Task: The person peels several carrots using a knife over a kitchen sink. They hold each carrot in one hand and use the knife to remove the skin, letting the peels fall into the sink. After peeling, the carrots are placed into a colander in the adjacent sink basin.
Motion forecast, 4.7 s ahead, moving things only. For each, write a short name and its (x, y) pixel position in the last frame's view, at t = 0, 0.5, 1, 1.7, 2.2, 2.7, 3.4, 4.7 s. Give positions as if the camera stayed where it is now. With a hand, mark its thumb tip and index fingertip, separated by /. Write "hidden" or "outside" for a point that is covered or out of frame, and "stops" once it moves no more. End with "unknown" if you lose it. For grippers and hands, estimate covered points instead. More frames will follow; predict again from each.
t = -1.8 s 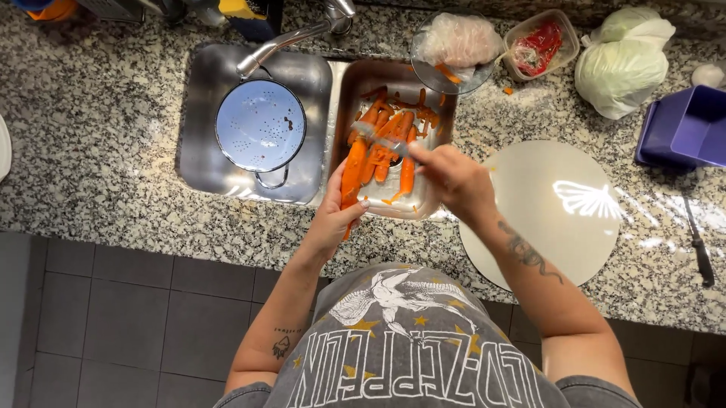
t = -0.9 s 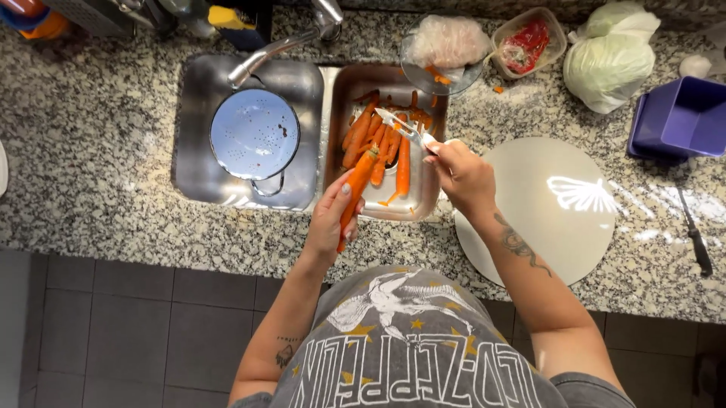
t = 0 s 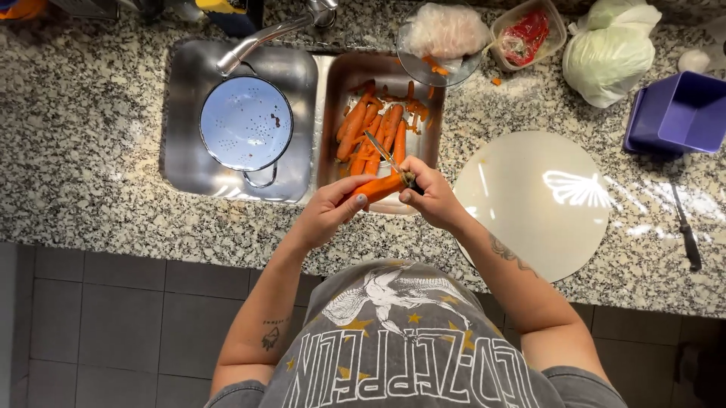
shorter orange carrot: (374, 189) (370, 181) (366, 174) (363, 179) (448, 127) (409, 148) (254, 121) (254, 121)
long orange carrot: (400, 144) (400, 144) (400, 144) (400, 144) (400, 144) (400, 144) (400, 144) (350, 167)
black-handled peeler knife: (396, 167) (397, 151) (378, 153) (392, 159) (490, 114) (458, 149) (459, 144) (451, 114)
left hand: (365, 197)/(377, 177) (373, 188)/(373, 169) (368, 183)/(359, 162) (351, 175)/(364, 172) (379, 196)/(376, 170) (386, 168)/(381, 153) (355, 165)/(350, 163) (358, 214)/(347, 195)
right hand: (398, 193)/(401, 181) (386, 162)/(391, 179) (382, 153)/(386, 183) (367, 173)/(374, 161) (462, 115)/(457, 112) (433, 156)/(440, 147) (454, 176)/(458, 157) (455, 126)/(458, 115)

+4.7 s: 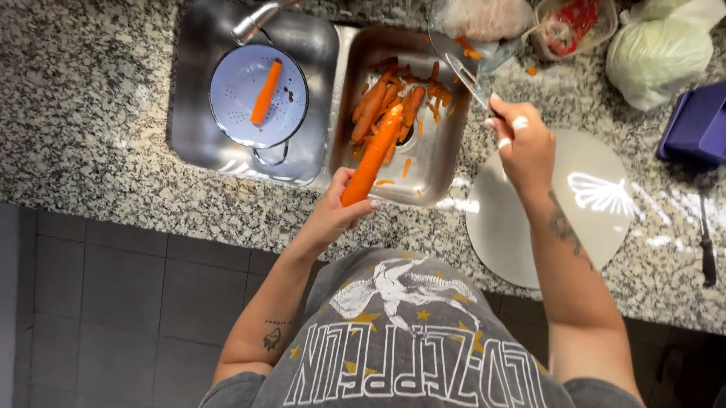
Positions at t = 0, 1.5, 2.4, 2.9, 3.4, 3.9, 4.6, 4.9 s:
long orange carrot: (373, 155) (374, 158) (364, 154) (369, 160) (368, 162) (369, 163) (367, 166) (359, 164)
black-handled peeler knife: (485, 104) (473, 110) (456, 113) (466, 117) (437, 126) (410, 145) (433, 134) (419, 140)
left hand: (377, 205)/(365, 183) (362, 187)/(366, 172) (363, 190)/(352, 165) (365, 193)/(355, 165) (366, 193)/(358, 168) (368, 194)/(360, 159) (368, 195)/(359, 171) (365, 191)/(356, 166)
right hand: (488, 118)/(492, 105) (476, 127)/(478, 114) (472, 131)/(465, 123) (472, 136)/(475, 125) (454, 147)/(448, 137) (429, 167)/(417, 150) (453, 157)/(442, 143) (436, 166)/(431, 150)

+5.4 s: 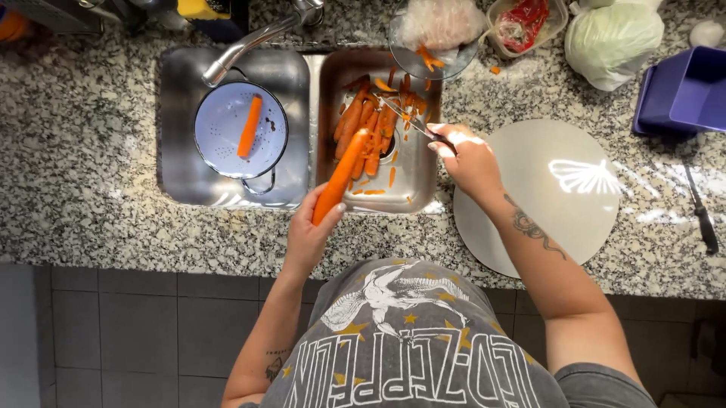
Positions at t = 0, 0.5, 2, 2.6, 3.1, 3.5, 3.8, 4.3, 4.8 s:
long orange carrot: (340, 177) (458, 142) (500, 148) (410, 142) (339, 171) (332, 199) (320, 189) (318, 184) (343, 178)
black-handled peeler knife: (423, 128) (476, 148) (517, 155) (439, 169) (364, 204) (413, 141) (404, 75) (394, 85) (380, 167)
filled translucent plastic bag: (440, 23) (440, 23) outside (439, 18) stops
small clump of carrot peels: (429, 59) (429, 59) (429, 59) (429, 59) (429, 59) (429, 59) (427, 50) (407, 67) hidden
left hand: (344, 208)/(333, 187) (423, 142)/(419, 118) outside (435, 179)/(422, 159) (345, 207)/(332, 190) (335, 228)/(328, 221) (328, 217)/(321, 210) (327, 211)/(318, 205) (351, 207)/(339, 192)
right hand: (432, 144)/(433, 131) (442, 154)/(444, 160) (490, 159)/(487, 150) (429, 154)/(427, 148) (385, 212)/(373, 195) (418, 148)/(415, 131) (409, 93)/(423, 76) (399, 95)/(406, 88) (392, 181)/(387, 159)

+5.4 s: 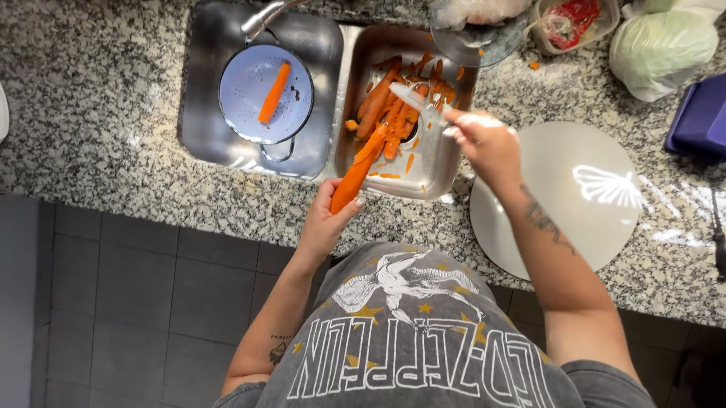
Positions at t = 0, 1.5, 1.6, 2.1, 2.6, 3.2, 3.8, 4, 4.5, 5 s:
long orange carrot: (357, 172) (359, 169) (358, 170) (356, 161) (363, 158) (353, 161) (361, 158) (365, 157) (361, 149) (356, 160)
black-handled peeler knife: (437, 117) (408, 132) (436, 109) (392, 165) (395, 163) (446, 110) (389, 165) (436, 118) (382, 187) (448, 107)
left hand: (360, 203)/(352, 188) (358, 203)/(349, 181) (357, 205)/(349, 183) (360, 198)/(344, 174) (364, 195)/(353, 168) (356, 200)/(349, 175) (365, 198)/(355, 176) (362, 202)/(355, 178) (359, 189)/(349, 166) (351, 188)/(350, 169)
right hand: (447, 132)/(451, 124) (428, 150)/(417, 137) (451, 124)/(450, 118) (411, 179)/(401, 165) (414, 181)/(405, 165) (450, 129)/(449, 119) (409, 182)/(401, 168) (444, 134)/(448, 129) (399, 200)/(388, 182) (453, 123)/(453, 110)

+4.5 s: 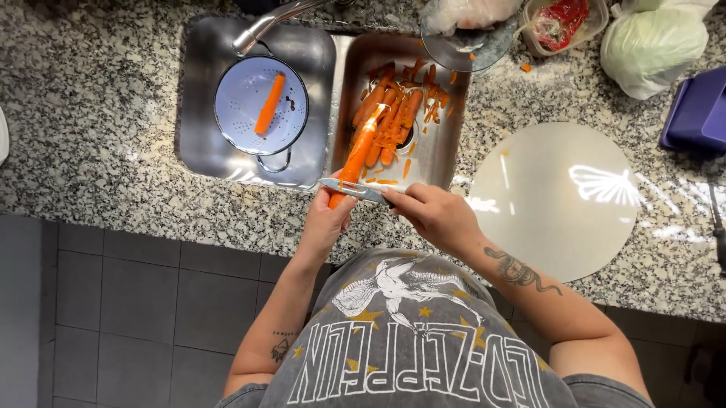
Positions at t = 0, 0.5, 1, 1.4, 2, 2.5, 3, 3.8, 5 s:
long orange carrot: (356, 159) (352, 170) (355, 170) (349, 171) (351, 174) (358, 175) (355, 174) (353, 169) (357, 176)
black-handled peeler knife: (378, 196) (441, 113) (388, 168) (410, 143) (433, 118) (442, 124) (439, 124) (442, 122) (402, 158)
right hand: (395, 209)/(384, 191) (447, 129)/(447, 116) (409, 182)/(400, 167) (423, 163)/(418, 151) (441, 135)/(439, 122) (449, 141)/(449, 125) (449, 142)/(453, 137) (452, 138)/(453, 130) (420, 175)/(412, 157)

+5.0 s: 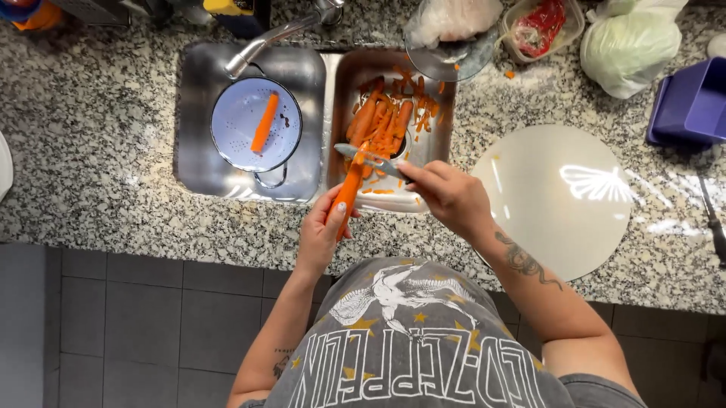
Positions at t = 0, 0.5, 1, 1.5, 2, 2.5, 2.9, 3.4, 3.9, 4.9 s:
long orange carrot: (351, 189) (352, 189) (352, 190) (352, 202) (332, 204) (351, 204) (330, 177) (368, 195) (346, 180) (325, 183)
black-handled peeler knife: (392, 169) (403, 149) (411, 147) (420, 145) (397, 162) (388, 183) (387, 182) (394, 179) (393, 168) (399, 148)
left hand: (344, 205)/(345, 183) (362, 216)/(346, 185) (354, 209)/(346, 187) (341, 209)/(351, 189) (322, 207)/(334, 189) (340, 210)/(352, 190) (323, 181)/(332, 169) (357, 220)/(354, 181) (356, 210)/(344, 173) (334, 203)/(319, 169)
right hand: (411, 185)/(402, 167) (418, 171)/(411, 156) (423, 166)/(418, 149) (429, 164)/(426, 146) (406, 168)/(401, 167) (385, 166)/(388, 195) (391, 157)/(380, 180) (378, 173)/(375, 166) (396, 193)/(406, 167) (412, 168)/(410, 149)

